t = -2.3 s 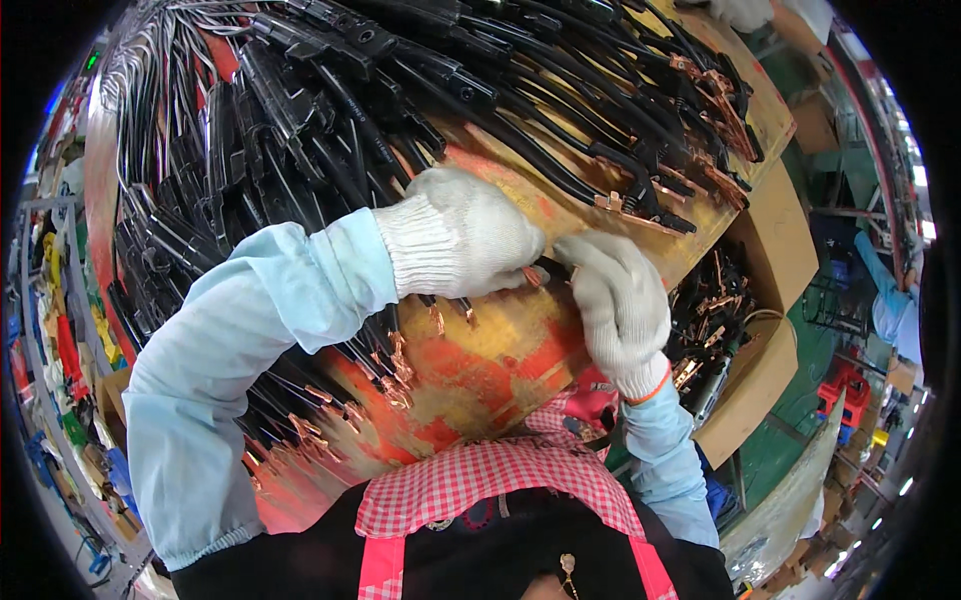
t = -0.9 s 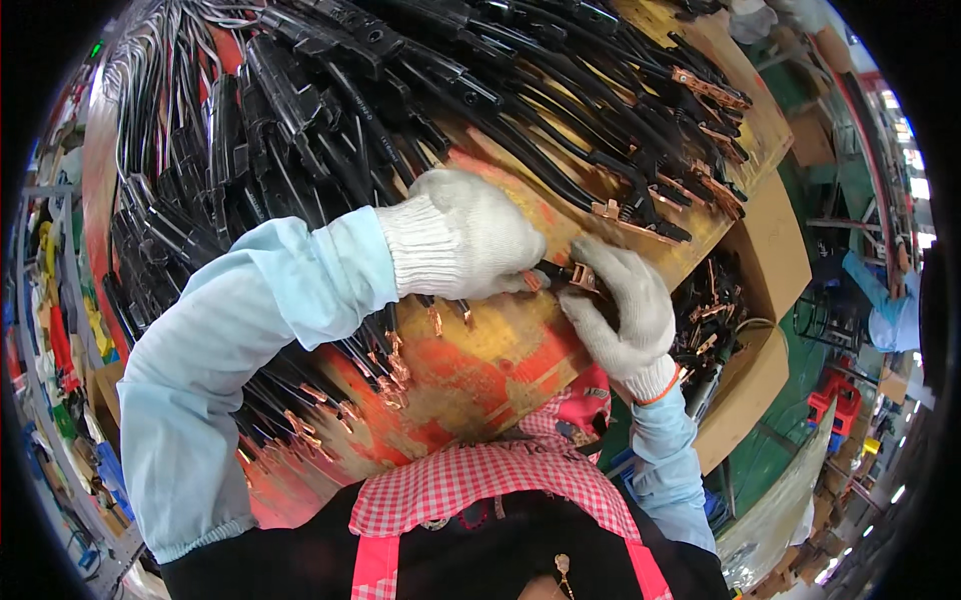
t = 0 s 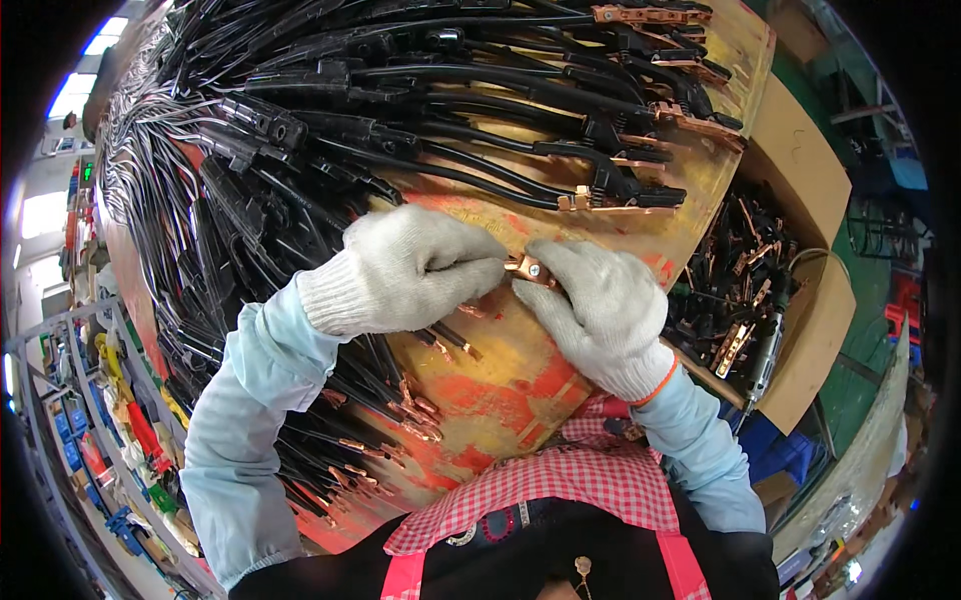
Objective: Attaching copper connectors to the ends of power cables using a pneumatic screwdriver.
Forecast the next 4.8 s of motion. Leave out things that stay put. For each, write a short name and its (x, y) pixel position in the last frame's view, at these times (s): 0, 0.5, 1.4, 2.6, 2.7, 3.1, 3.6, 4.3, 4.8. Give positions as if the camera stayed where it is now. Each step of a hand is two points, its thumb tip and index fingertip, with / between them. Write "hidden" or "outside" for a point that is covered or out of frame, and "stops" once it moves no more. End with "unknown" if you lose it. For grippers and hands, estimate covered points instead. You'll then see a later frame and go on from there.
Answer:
silver pneumatic screwdriver: (766, 357) (766, 357) (766, 357) (771, 324) (769, 326) (764, 342) (814, 248) (730, 251) (695, 267)
copper and black clamp: (541, 273) (512, 285) (502, 271) (532, 275) (535, 279) (540, 272) (551, 248) (549, 246) (562, 253)
black power cable: (503, 265) (483, 279) (459, 266) (462, 257) (461, 253) (472, 252) (487, 243) (505, 245) (518, 244)
left hand: (489, 277)/(492, 272) (474, 291)/(467, 295) (447, 279)/(454, 258) (476, 280)/(468, 245) (481, 296)/(483, 233) (494, 273)/(496, 234) (508, 264)/(500, 228) (510, 273)/(501, 234) (505, 274)/(498, 244)
right hand: (522, 291)/(539, 263) (514, 302)/(509, 262) (500, 289)/(502, 252) (758, 330)/(796, 319) (757, 341)/(794, 332) (778, 306)/(771, 305) (732, 245)/(739, 148) (681, 275)/(677, 172) (662, 305)/(654, 199)

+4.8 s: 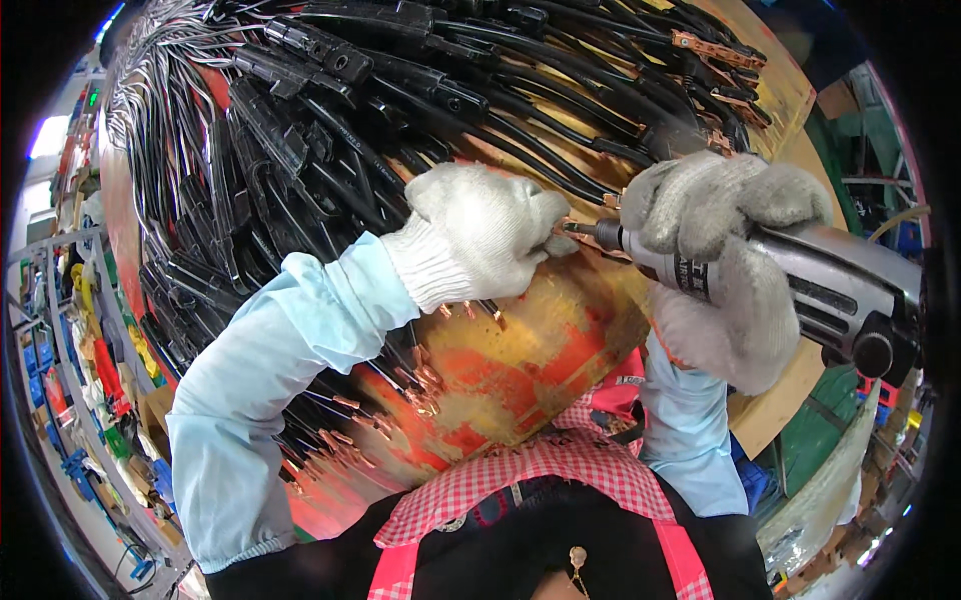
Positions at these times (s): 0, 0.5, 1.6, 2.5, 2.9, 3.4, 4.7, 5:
silver pneumatic screwdriver: (781, 277) (832, 277) (750, 368) stops
copper and black clamp: (593, 244) (591, 232) (633, 212) stops
copper and black clamp: hidden hidden hidden (632, 259) (564, 313) (598, 300) (557, 259) (554, 260)
black power cable: (553, 228) (528, 208) (550, 171) stops
black power cable: hidden hidden (483, 258) (514, 241) (522, 246) (550, 247) (524, 244) (523, 250)
left hand: (532, 255)/(531, 224) (527, 222)/(531, 197) (460, 204)/(456, 178) (477, 207)/(480, 190) (486, 244)/(511, 234) (535, 253)/(539, 236) (504, 260)/(521, 238) (490, 259)/(509, 239)
right hand: (735, 304)/(743, 218) (777, 232)/(758, 191) (720, 273)/(714, 264) (618, 278)/(637, 241) (545, 299)/(570, 242) (610, 302)/(617, 277) (542, 280)/(551, 233) (540, 277)/(547, 236)

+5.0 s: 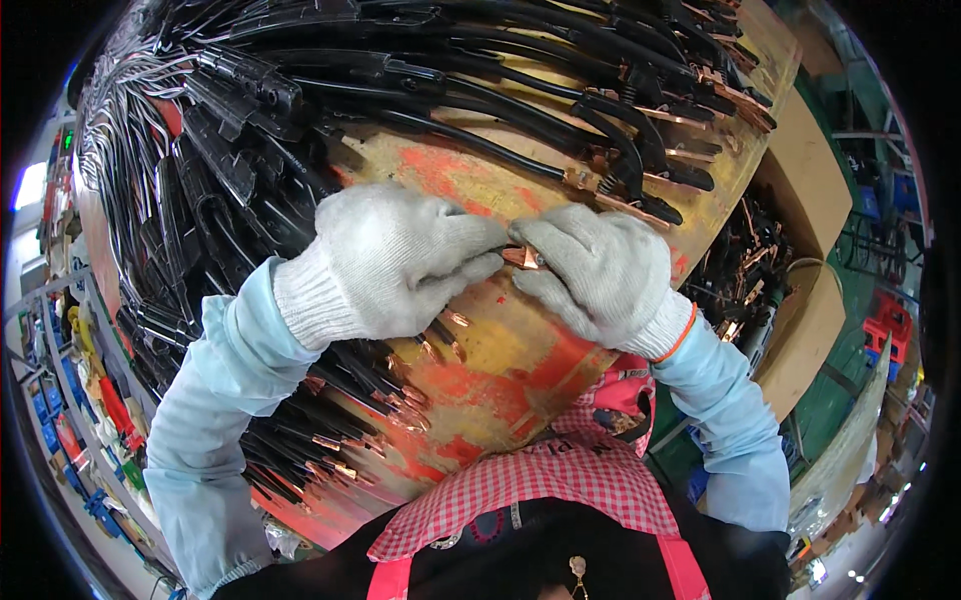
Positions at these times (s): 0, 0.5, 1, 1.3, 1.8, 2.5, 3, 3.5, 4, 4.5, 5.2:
silver pneumatic screwdriver: (758, 344) (758, 344) (758, 327) (781, 331) (848, 262) (812, 274) (811, 293) (847, 303) (770, 337) (769, 340) (766, 348)
copper and black clamp: (532, 258) (518, 258) (566, 266) (568, 245) (584, 230) (579, 231) (595, 236) (595, 242) (637, 214) (638, 189) (638, 189)
black power cable: (495, 250) (491, 252) (495, 246) (495, 229) (516, 212) (537, 222) (549, 220) (526, 214) (553, 176) (511, 156) (511, 156)
black power cable: hidden hidden hidden hidden hidden hidden hidden hidden hidden (448, 256) (468, 298)
left hand: (461, 265)/(479, 240) (461, 268)/(479, 243) (508, 281)/(517, 231) (513, 253)/(507, 215) (503, 233)/(507, 201) (523, 247)/(511, 220) (520, 241)/(520, 217) (520, 233)/(511, 207) (563, 197)/(570, 149) (418, 96)/(420, 35) (445, 300)/(447, 278)
right hand: (519, 278)/(521, 231) (508, 285)/(513, 238) (737, 337)/(769, 333) (789, 318)/(781, 302) (699, 226)/(752, 148) (745, 259)/(765, 180) (745, 274)/(763, 190) (752, 253)/(750, 174) (758, 331)/(762, 339) (734, 267)/(739, 249) (630, 302)/(634, 260)

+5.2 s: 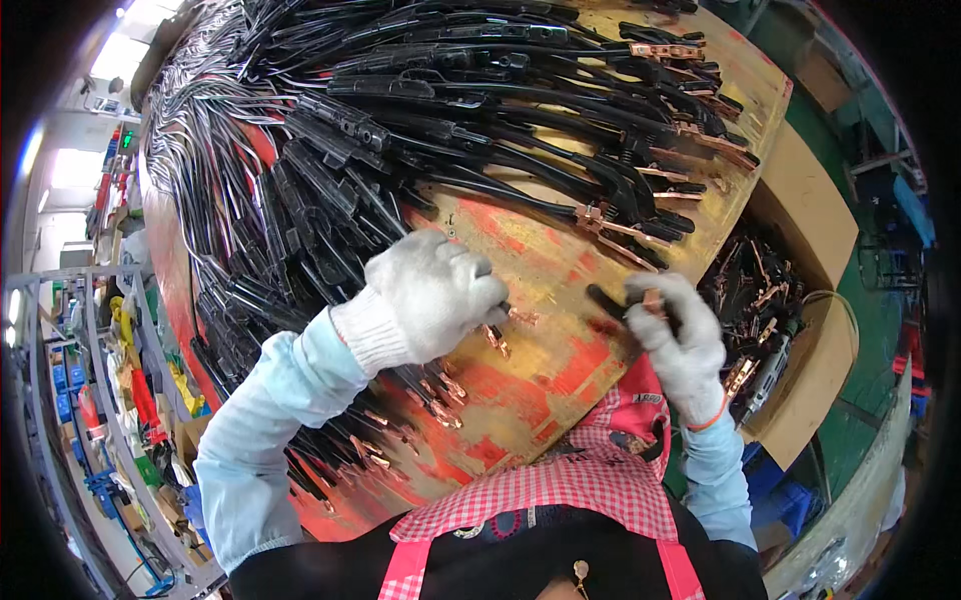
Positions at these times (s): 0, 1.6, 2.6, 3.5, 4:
copper and black clamp: (638, 307) (624, 345) (625, 348) (663, 331) (580, 304)
black power cable: (502, 309) (517, 276) (544, 293) (567, 288) (559, 289)
left hand: (484, 315)/(486, 296) (481, 270)/(476, 254) (506, 294)/(498, 282) (553, 298)/(560, 286) (542, 292)/(542, 292)
right hand: (631, 318)/(633, 284) (625, 345)/(612, 321) (620, 335)/(624, 323) (674, 301)/(649, 321) (561, 325)/(579, 288)

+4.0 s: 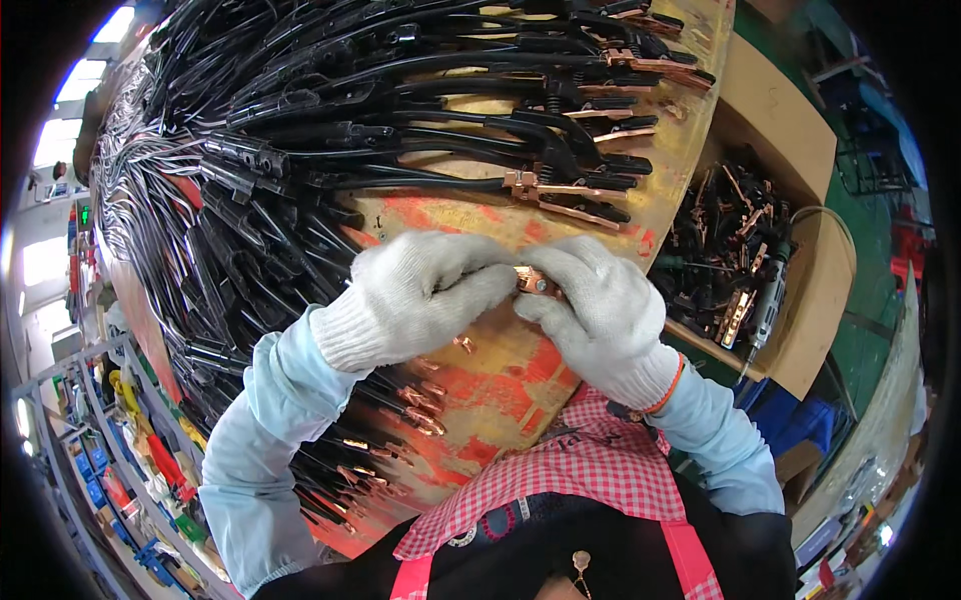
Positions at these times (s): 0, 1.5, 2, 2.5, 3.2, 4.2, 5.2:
silver pneumatic screwdriver: (767, 304) (767, 304) (767, 304) (771, 286) (779, 247) (712, 267) (796, 258)
copper and black clamp: (538, 282) (518, 282) (548, 280) (568, 269) (580, 243) (570, 243) (596, 159)
black power cable: (508, 273) (492, 282) (482, 275) (509, 268) (521, 243) (541, 241) (509, 185)
left hand: (490, 279)/(494, 276) (482, 295)/(485, 271) (498, 320)/(488, 258) (524, 292)/(515, 250) (509, 267)/(508, 240) (533, 266)/(519, 244) (549, 194)/(546, 142)
right hand: (522, 309)/(533, 264) (514, 299)/(518, 267) (603, 279)/(621, 215) (760, 285)/(775, 283) (773, 207)/(719, 138) (770, 247)/(691, 182) (785, 231)/(774, 235)

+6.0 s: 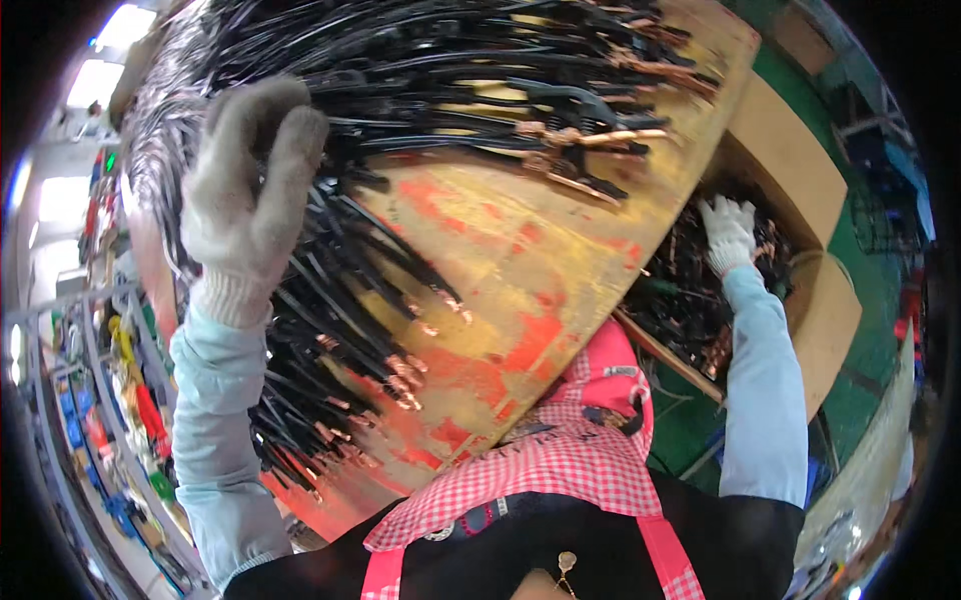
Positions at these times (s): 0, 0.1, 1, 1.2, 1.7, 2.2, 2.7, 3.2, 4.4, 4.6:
copper and black clamp: hidden hidden (566, 265) (540, 256) (497, 324) (547, 277) (527, 277) (512, 297) (526, 284) (524, 288)
black power cable: (432, 279) (432, 279) (479, 247) (492, 239) (470, 260) (498, 256) (494, 265) (494, 272) stops
left hand: (316, 126)/(298, 93) (334, 209)/(336, 178) (465, 257)/(480, 234) (473, 252)/(493, 230) (466, 278)/(464, 277) (479, 260)/(483, 269) (477, 273)/(480, 278) (477, 276)/(479, 276) (479, 276)/(486, 275) (478, 282)/(481, 282)
right hand: (714, 225)/(704, 203) (713, 233)/(712, 209) (570, 286)/(590, 267) (533, 278)/(535, 240) (496, 285)/(480, 259) (545, 294)/(545, 257) (515, 297)/(520, 258) (528, 310)/(521, 283) (513, 307)/(518, 261) (517, 308)/(518, 265)

